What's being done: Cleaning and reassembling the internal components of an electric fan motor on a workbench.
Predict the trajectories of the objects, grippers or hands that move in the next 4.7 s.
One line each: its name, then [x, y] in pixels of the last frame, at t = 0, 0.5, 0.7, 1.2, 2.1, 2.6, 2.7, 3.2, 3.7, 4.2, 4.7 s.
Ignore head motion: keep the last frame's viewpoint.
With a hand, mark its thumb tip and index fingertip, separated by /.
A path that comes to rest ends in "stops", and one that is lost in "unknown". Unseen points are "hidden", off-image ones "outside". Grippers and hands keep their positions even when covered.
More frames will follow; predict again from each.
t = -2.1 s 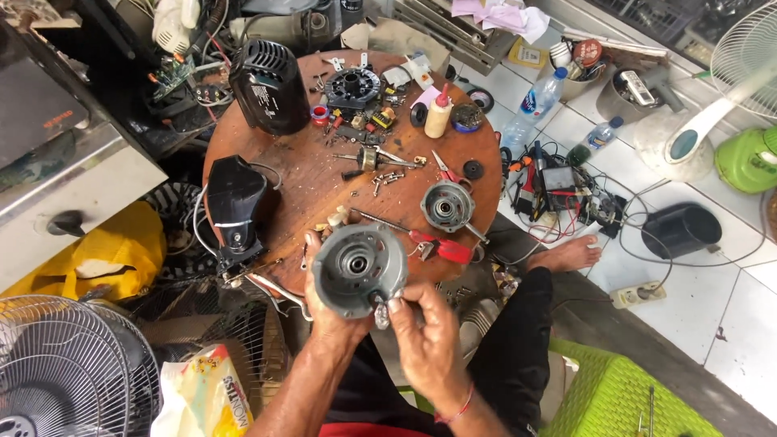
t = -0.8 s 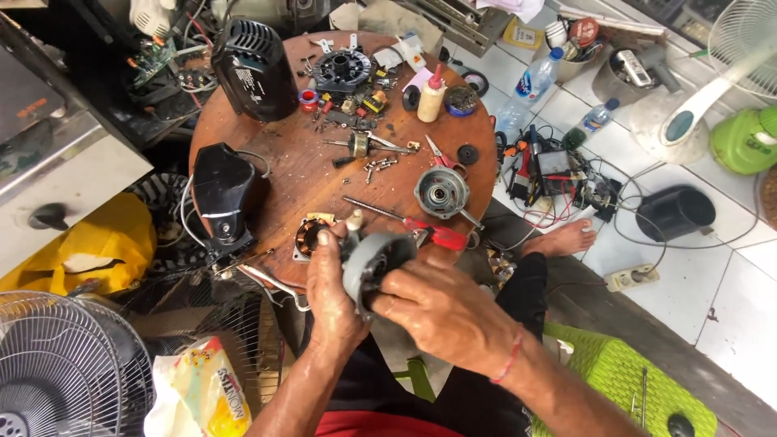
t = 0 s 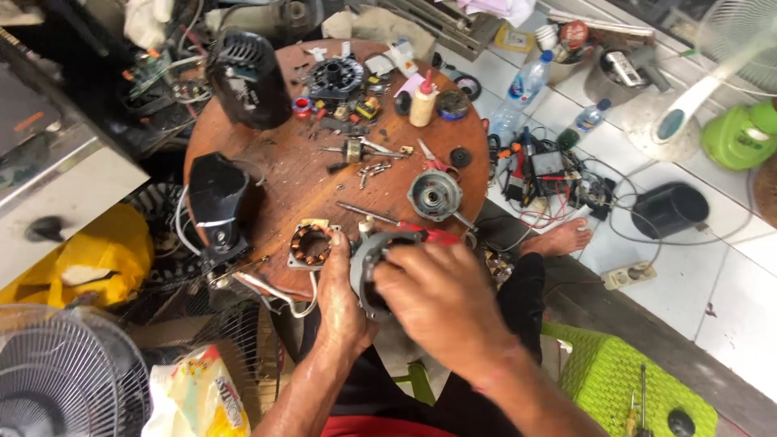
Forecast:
grey motor end housing with white gearbox: [380, 269] [388, 275] [377, 244] [367, 241] [365, 247] [363, 241] [362, 242] [355, 245] [364, 247] [366, 249] [379, 251]
crumpled dirty tissue: hidden hidden [420, 271] [386, 264] [405, 265] [419, 248] [420, 248] [418, 260] [406, 276] [403, 269] [404, 268]
left hand: [336, 236]/[377, 241] [344, 254]/[371, 245] [341, 233]/[350, 234] [340, 240]/[345, 245] [333, 257]/[352, 242] [370, 274]/[328, 266] [361, 281]/[326, 266] [344, 282]/[318, 269] [326, 254]/[353, 242] [336, 271]/[321, 269] [338, 259]/[367, 246]
right hand: [382, 278]/[380, 273] [411, 273]/[414, 273] [434, 269]/[428, 263] [390, 272]/[402, 283] [400, 282]/[405, 279] [405, 263]/[412, 249] [405, 265]/[412, 242] [395, 272]/[402, 280] [413, 288]/[415, 271] [400, 279]/[405, 278] [398, 288]/[394, 283]

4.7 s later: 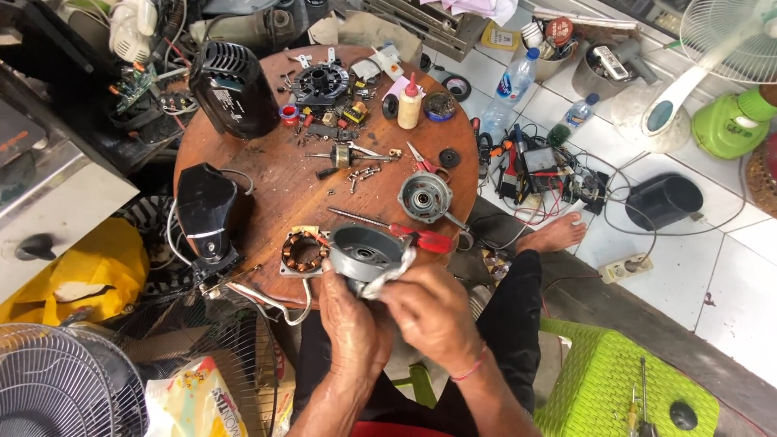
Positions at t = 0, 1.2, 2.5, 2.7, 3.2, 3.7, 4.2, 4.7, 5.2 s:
grey motor end housing with white gearbox: [365, 256] [342, 252] [353, 257] [357, 260] [361, 256] [368, 266] [375, 265] [375, 262] [365, 267]
crumpled dirty tissue: [391, 272] [381, 255] hidden hidden [369, 293] [384, 305] [398, 305] [394, 301] [379, 299]
left hand: [325, 266]/[354, 252] [334, 250]/[365, 237] [319, 269]/[345, 253] [329, 274]/[358, 262] [326, 278]/[355, 262] [330, 286]/[342, 260] [338, 278]/[365, 258] [345, 275]/[372, 261] [356, 267]/[397, 262]
right hand: [386, 293]/[381, 288] [377, 281]/[365, 268] [368, 308]/[358, 297] [371, 314]/[364, 310] [381, 308]/[375, 294] [386, 304]/[389, 304] [402, 306]/[399, 298] [399, 299]/[403, 297] [387, 307]/[388, 300]

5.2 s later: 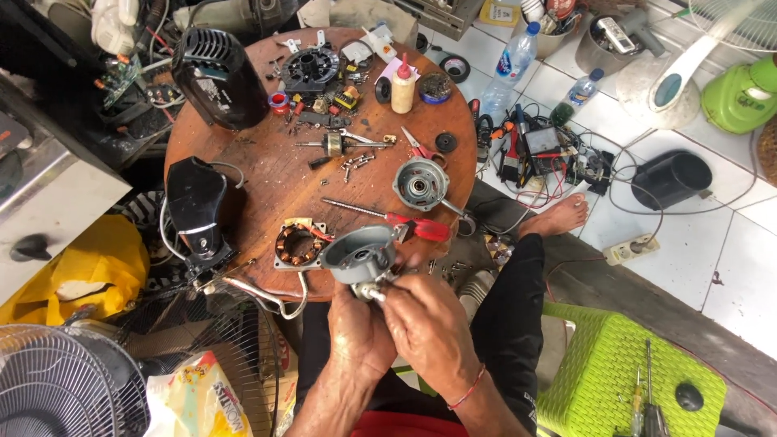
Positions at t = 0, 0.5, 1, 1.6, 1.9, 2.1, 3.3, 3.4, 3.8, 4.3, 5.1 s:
grey motor end housing with white gearbox: [359, 257] [359, 262] [362, 277] [358, 264] [361, 265] [358, 261] [356, 248] [355, 247] [359, 246] [397, 300] [385, 325]
crumpled dirty tissue: [374, 290] [415, 253] [392, 251] [386, 265] [394, 270] [393, 263] [359, 261] [356, 258] [378, 267] [380, 248] [403, 246]
left hand: [350, 258]/[392, 252] [366, 267]/[383, 262] [373, 278]/[386, 264] [343, 276]/[367, 258] [340, 281]/[350, 260] [332, 273]/[343, 257] [342, 268]/[331, 266] [342, 270]/[331, 269] [340, 252]/[329, 255] [394, 311]/[376, 297] [369, 365]/[376, 364]
right hand: [382, 298]/[383, 291] [417, 270]/[415, 260] [395, 257]/[391, 254] [392, 285]/[389, 274] [396, 283]/[396, 275] [381, 275]/[384, 276] [355, 268]/[364, 275] [354, 268]/[363, 270] [381, 278]/[382, 271] [382, 244]/[394, 256] [343, 281]/[350, 284]

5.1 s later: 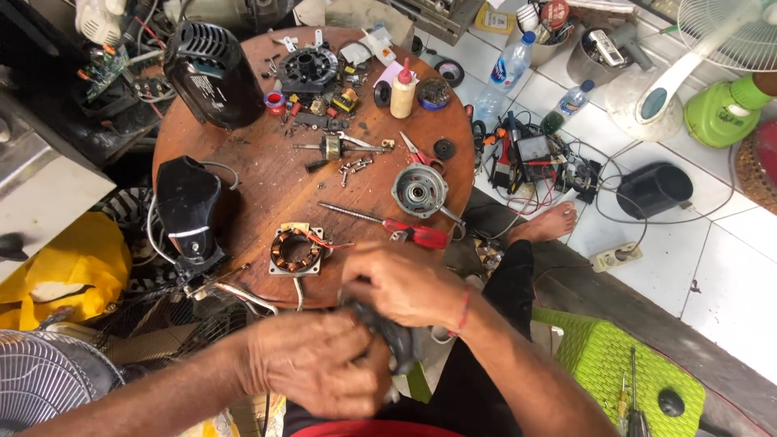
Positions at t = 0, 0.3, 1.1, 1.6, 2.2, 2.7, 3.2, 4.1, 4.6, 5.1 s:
grey motor end housing with white gearbox: [388, 337] [380, 324] [365, 304] [278, 165] [269, 137] [254, 139] stops
crumpled dirty tissue: [407, 256] [417, 256] [427, 361] [440, 367] [425, 362] [420, 286] [453, 286] [421, 278] [405, 285] [439, 298]
small black cylindrical part: [316, 165] [316, 165] [316, 165] [316, 165] [316, 165] [316, 165] [316, 165] [337, 212] [386, 293] [396, 289]
left hand: [374, 380]/[381, 379] [358, 378]/[376, 377] [350, 330]/[351, 332] [281, 159]/[261, 146] [281, 120]/[246, 107] [261, 219]/[368, 188] [425, 305]/[430, 304] [340, 222]/[336, 212] [395, 305]/[398, 297] [390, 305]/[381, 296]
right hand: [345, 291]/[352, 294] [407, 213]/[404, 209] [419, 335]/[415, 339] [453, 351]/[443, 355] [441, 343]/[433, 346] [430, 295]/[425, 284] [465, 274]/[460, 270] [440, 277]/[433, 270] [415, 279]/[414, 283] [453, 269]/[439, 276]

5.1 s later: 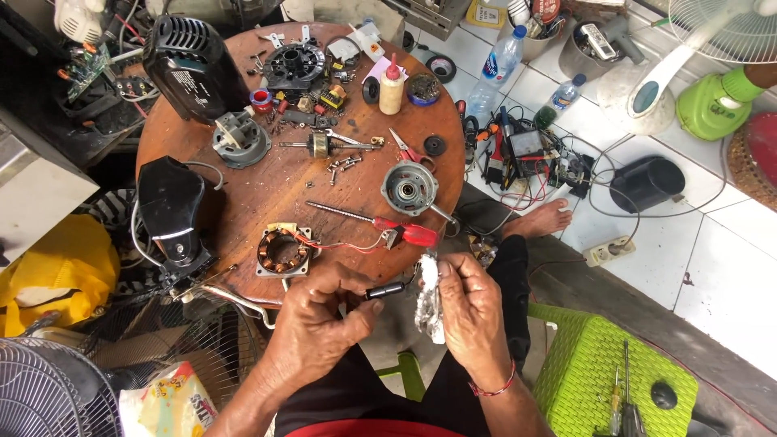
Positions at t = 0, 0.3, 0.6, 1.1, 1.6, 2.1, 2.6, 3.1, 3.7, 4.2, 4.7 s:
crumpled dirty tissue: [429, 297] [414, 300] [386, 301] [390, 322] [410, 300] [415, 331] [386, 310] [372, 392] [389, 354] [402, 355] [405, 339]
small black cylindrical part: [385, 290] [380, 291] [369, 298] [316, 226] [280, 176] [278, 164] stops
left hand: [378, 306]/[368, 298] [373, 307]/[365, 303] [373, 308]/[368, 306] [377, 320]/[373, 304] [271, 176]/[272, 180] [270, 169]/[264, 166] [315, 325]/[340, 267] [329, 356]/[323, 282] [324, 275]/[258, 232] [312, 270]/[268, 222] [308, 272]/[265, 217]
right hand: [442, 269]/[429, 275] [428, 276]/[417, 273] [395, 303]/[391, 278] [393, 295]/[392, 306] [416, 280]/[410, 283] [415, 312]/[407, 304] [399, 331]/[392, 311] [379, 389]/[366, 375] [401, 348]/[393, 337] [411, 345]/[404, 335] [413, 332]/[408, 323]

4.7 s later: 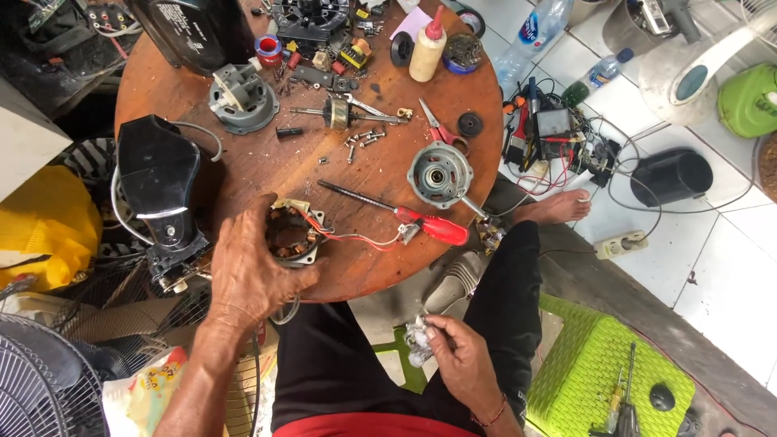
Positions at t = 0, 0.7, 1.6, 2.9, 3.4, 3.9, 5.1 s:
crumpled dirty tissue: [419, 339] [434, 305] [342, 248] [382, 297] [376, 285] [372, 276] [387, 275]
small black capacitor with wires: [408, 232] [408, 232] [323, 264] [334, 292] hidden hidden hidden
left hand: [321, 267]/[273, 199] [390, 252]/[389, 211] [320, 261]/[313, 264] [324, 303]/[334, 287] [326, 246]/[326, 227] [331, 240]/[326, 234] [334, 239]/[331, 238]
right hand: [429, 333]/[422, 322] [438, 302]/[436, 291] [342, 264]/[340, 256] [393, 283]/[386, 273] [333, 246]/[333, 233] [373, 278]/[377, 270] [381, 282]/[382, 270]

